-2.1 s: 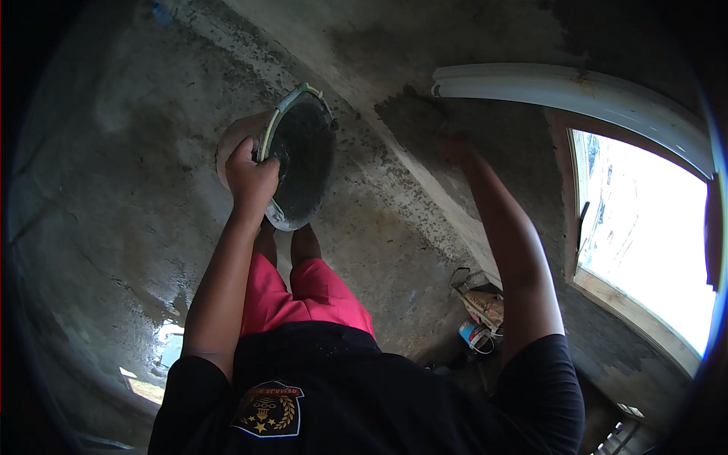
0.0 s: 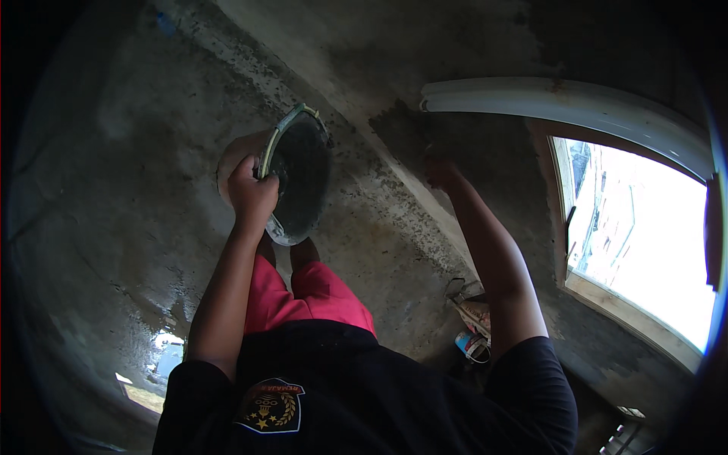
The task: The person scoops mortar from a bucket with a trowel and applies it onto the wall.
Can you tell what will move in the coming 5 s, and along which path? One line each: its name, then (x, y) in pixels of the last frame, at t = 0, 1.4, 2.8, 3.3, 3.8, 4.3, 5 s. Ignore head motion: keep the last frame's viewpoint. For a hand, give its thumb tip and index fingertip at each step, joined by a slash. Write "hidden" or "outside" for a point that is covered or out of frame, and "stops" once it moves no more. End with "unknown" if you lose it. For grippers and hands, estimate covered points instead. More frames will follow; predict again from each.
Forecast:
mortar bucket: (286, 173) (278, 149) (283, 165) (287, 163) (288, 160) (292, 161) (303, 156)
metal trowel: (423, 139) (327, 161) (305, 186) (315, 178) (320, 176) (332, 175) (360, 181)
left hand: (269, 175)/(263, 175) (245, 118)/(240, 112) (241, 136)/(237, 129) (246, 136)/(237, 134) (249, 136)/(243, 132) (251, 136)/(247, 132) (266, 133)/(258, 134)
right hand: (422, 162)/(421, 161) (366, 203)/(376, 187) (338, 226)/(346, 207) (343, 224)/(354, 209) (344, 225)/(355, 210) (349, 225)/(361, 211) (369, 224)/(381, 214)

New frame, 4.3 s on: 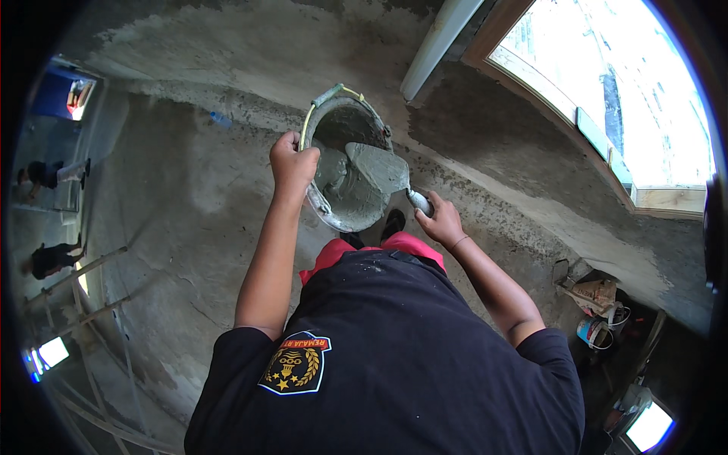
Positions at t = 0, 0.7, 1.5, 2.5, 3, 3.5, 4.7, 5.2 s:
mortar bucket: (346, 163) (355, 159) (362, 159) (354, 168) (354, 171) (352, 170) (347, 167) (345, 166)
metal trowel: (391, 175) (418, 176) (446, 147) (442, 138) (438, 138) (435, 136) (443, 134) (447, 130)
left hand: (312, 152)/(308, 149) (324, 150)/(318, 150) (329, 158)/(326, 157) (321, 171)/(319, 166) (321, 175)/(318, 169) (318, 176)/(315, 170) (312, 171)/(309, 166) (311, 169)/(308, 163)
right hand: (416, 212)/(425, 200) (436, 210)/(446, 201) (459, 173)/(466, 175) (446, 151)/(453, 167) (441, 150)/(448, 166) (440, 153)/(445, 167) (445, 145)/(451, 161) (446, 141)/(449, 157)

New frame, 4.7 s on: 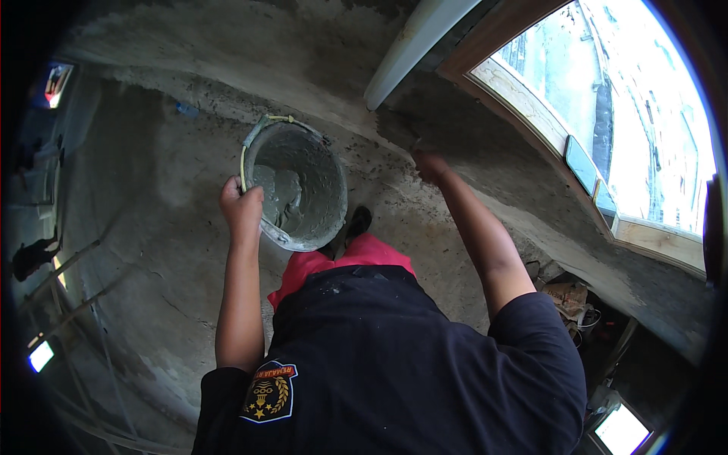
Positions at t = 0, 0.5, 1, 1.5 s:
metal trowel: (407, 134) (411, 129) (417, 122) (405, 119)
right hand: (408, 146)/(414, 163) (410, 142)/(412, 158) (416, 137)/(417, 147) (402, 134)/(412, 147)

